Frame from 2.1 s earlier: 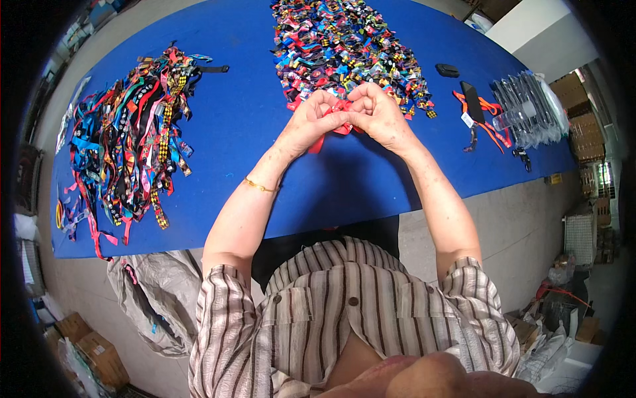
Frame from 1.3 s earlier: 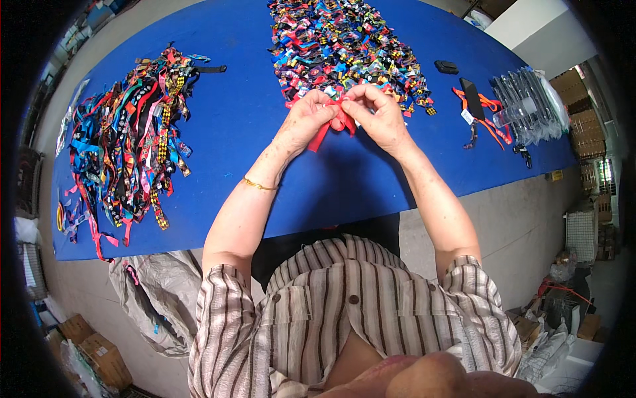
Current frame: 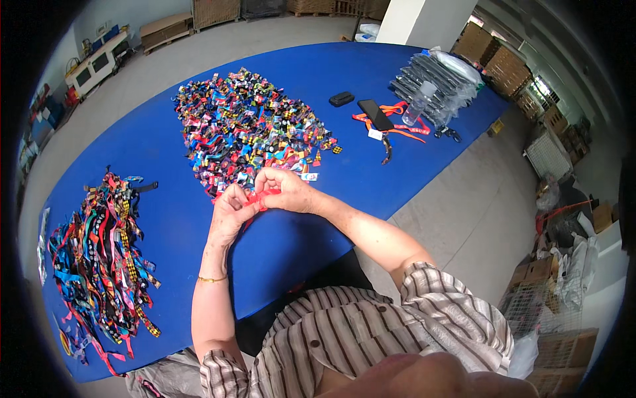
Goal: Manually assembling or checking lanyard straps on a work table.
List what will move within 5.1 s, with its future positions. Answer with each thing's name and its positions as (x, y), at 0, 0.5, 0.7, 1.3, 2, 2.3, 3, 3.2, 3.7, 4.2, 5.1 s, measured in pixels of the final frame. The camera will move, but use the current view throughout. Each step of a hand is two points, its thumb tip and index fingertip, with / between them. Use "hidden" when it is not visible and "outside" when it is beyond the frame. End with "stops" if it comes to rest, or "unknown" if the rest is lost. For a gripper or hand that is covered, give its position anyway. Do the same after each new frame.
red lanyard strap: (254, 201) (250, 196) (252, 196) (268, 201) (260, 183) (267, 186) (262, 194) (261, 195) (264, 199) (257, 194) (253, 194)
left hand: (262, 205)/(245, 203) (255, 197)/(246, 201) (250, 197)/(244, 200) (262, 206)/(263, 204) (255, 193)/(253, 190) (255, 196)/(265, 193) (256, 193)/(253, 184) (252, 192)/(249, 183) (259, 196)/(257, 187) (256, 192)/(250, 182) (243, 187)/(244, 189)
right hand: (262, 203)/(259, 193) (256, 198)/(260, 190) (255, 192)/(261, 193) (267, 194)/(268, 202) (269, 172)/(269, 172) (272, 174)/(272, 173) (266, 180)/(265, 180) (268, 180)/(263, 176) (266, 190)/(265, 187) (264, 199)/(266, 196) (278, 198)/(271, 198)

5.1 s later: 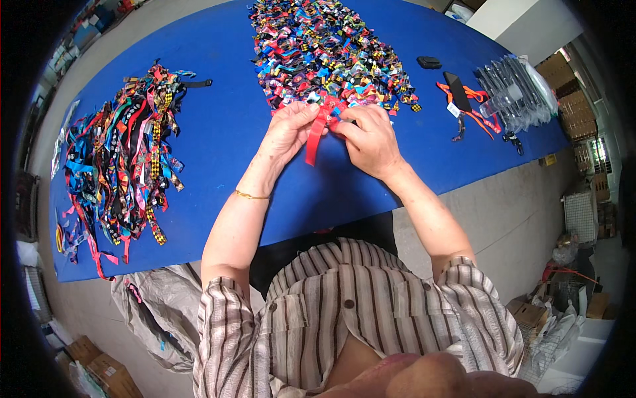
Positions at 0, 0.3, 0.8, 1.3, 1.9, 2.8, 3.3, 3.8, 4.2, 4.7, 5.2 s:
red lanyard strap: (323, 117) (334, 124) (333, 139) (336, 137) (333, 122) (329, 122) (325, 132) (339, 129) (333, 129) (337, 140) (335, 127)
left hand: (315, 106)/(314, 110) (326, 117)/(317, 113) (333, 128)/(327, 120) (337, 128)/(338, 125) (327, 114)/(324, 114) (325, 110)/(323, 115) (320, 110)/(322, 115) (333, 120)/(331, 119) (331, 119)/(325, 114) (337, 131)/(330, 126) (331, 122)/(324, 122)
right hand: (350, 130)/(344, 128) (345, 116)/(351, 114) (334, 116)/(334, 112) (332, 113)/(331, 115) (342, 121)/(339, 118) (339, 119)/(336, 116) (333, 121)/(330, 125) (342, 119)/(337, 121) (341, 118)/(337, 121) (330, 117)/(331, 115) (337, 108)/(337, 109)

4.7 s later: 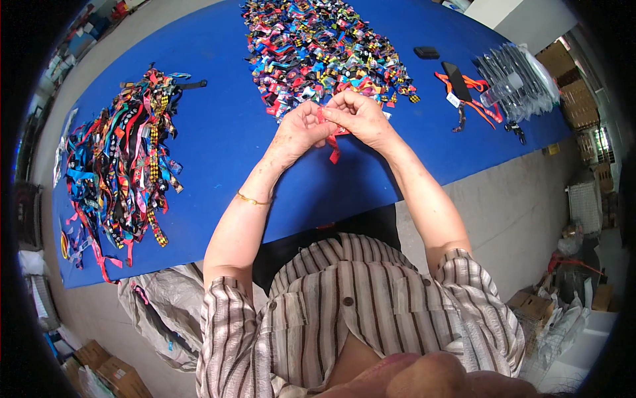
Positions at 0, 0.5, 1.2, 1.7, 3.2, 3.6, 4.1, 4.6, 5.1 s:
red lanyard strap: (333, 134) (331, 122) (332, 119) (317, 106) (301, 114) (302, 109) (297, 106) (293, 114) (293, 114)
left hand: (333, 126)/(326, 120) (327, 117)/(320, 117) (328, 117)/(320, 111) (328, 111)/(329, 107) (302, 113)/(294, 112) (299, 111)/(288, 109) (286, 109)/(280, 104) (250, 112)/(249, 105) (247, 109)/(247, 108)
right hand: (325, 111)/(327, 110) (331, 103)/(332, 103) (344, 112)/(343, 117) (335, 104)/(329, 110) (310, 113)/(319, 113) (314, 117)/(316, 111) (309, 129)/(306, 115) (306, 130)/(304, 120) (288, 161)/(291, 157)

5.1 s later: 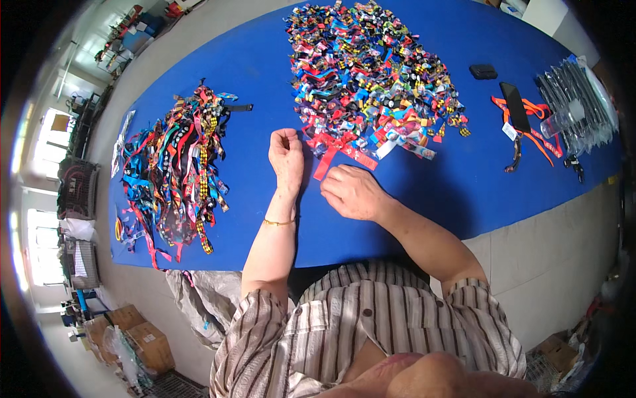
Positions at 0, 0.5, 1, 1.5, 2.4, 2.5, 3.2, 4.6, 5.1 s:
left hand: (293, 134)/(294, 133) (297, 134)/(297, 133) (298, 135)/(297, 131) (297, 132)/(298, 130) (300, 130)/(300, 127) (299, 132)/(299, 128) (299, 133)/(300, 129) (304, 134)/(304, 128) (305, 134)/(305, 128)
right hand: (326, 193)/(330, 190) (328, 189)/(331, 187) (328, 187)/(332, 185) (329, 186)/(332, 184) (333, 184)/(336, 182) (330, 185)/(334, 183) (333, 186)/(335, 184) stops

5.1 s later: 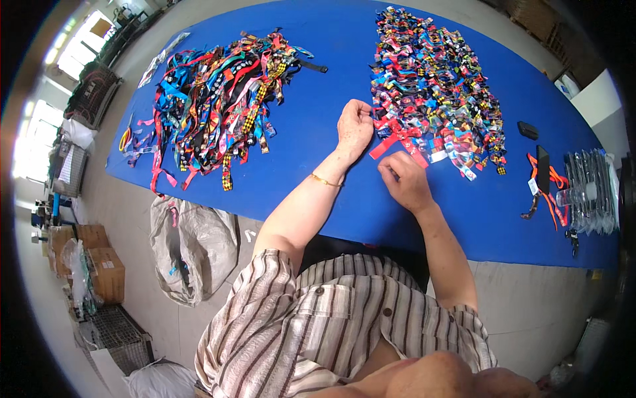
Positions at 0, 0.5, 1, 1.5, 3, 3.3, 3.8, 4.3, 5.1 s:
yellow-black checkered strap: (248, 121) (248, 121) (248, 121) (248, 121) (292, 132) (367, 165) (369, 182) (400, 146) (372, 150)
left hand: (364, 116)/(366, 111) (359, 113)/(361, 108) (359, 113)/(361, 108) (358, 112)/(360, 108) (317, 114)/(314, 112) (353, 176)/(352, 172) (353, 188)/(352, 176) (370, 111)/(384, 113) (379, 126)/(390, 123)
right hand: (383, 168)/(386, 168) (379, 169)/(383, 168) (379, 169)/(382, 168) (380, 167)/(382, 166) (378, 170)/(380, 168) (373, 178)/(369, 162) (378, 181)/(372, 184) (404, 174)/(404, 174) (387, 137)/(386, 138)

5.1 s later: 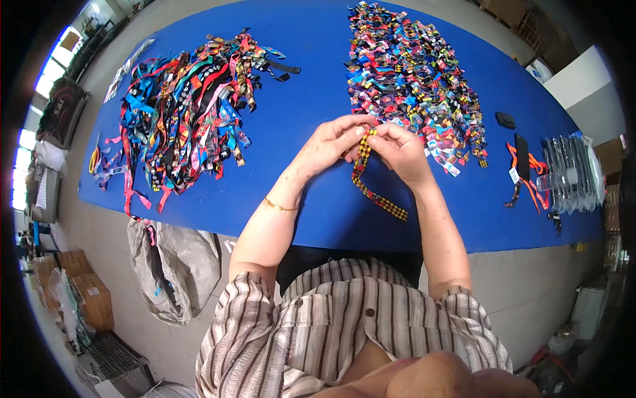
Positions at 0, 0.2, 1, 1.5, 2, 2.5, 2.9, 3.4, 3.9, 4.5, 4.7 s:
yellow-black checkered strap: (362, 157) (367, 149) (368, 158) (359, 153) (358, 154) (364, 167) (369, 169) (358, 164) (362, 154) (369, 170) (371, 170)
left hand: (364, 128)/(373, 124) (357, 125)/(362, 125) (370, 139)/(368, 140) (358, 126)/(356, 124) (357, 126)/(355, 120) (376, 144)/(375, 140) (376, 149)/(375, 145) (362, 132)/(362, 129) (359, 123)/(358, 123) (374, 144)/(373, 142) (374, 145)/(372, 142)
right hand: (372, 139)/(370, 140) (380, 129)/(379, 129) (376, 135)/(378, 129) (451, 307)/(455, 308) (429, 353)/(455, 376) (379, 143)/(387, 133) (378, 140)/(383, 138) (362, 157)/(365, 154) (370, 161)/(374, 162) (374, 138)/(381, 140) (375, 135)/(380, 135)

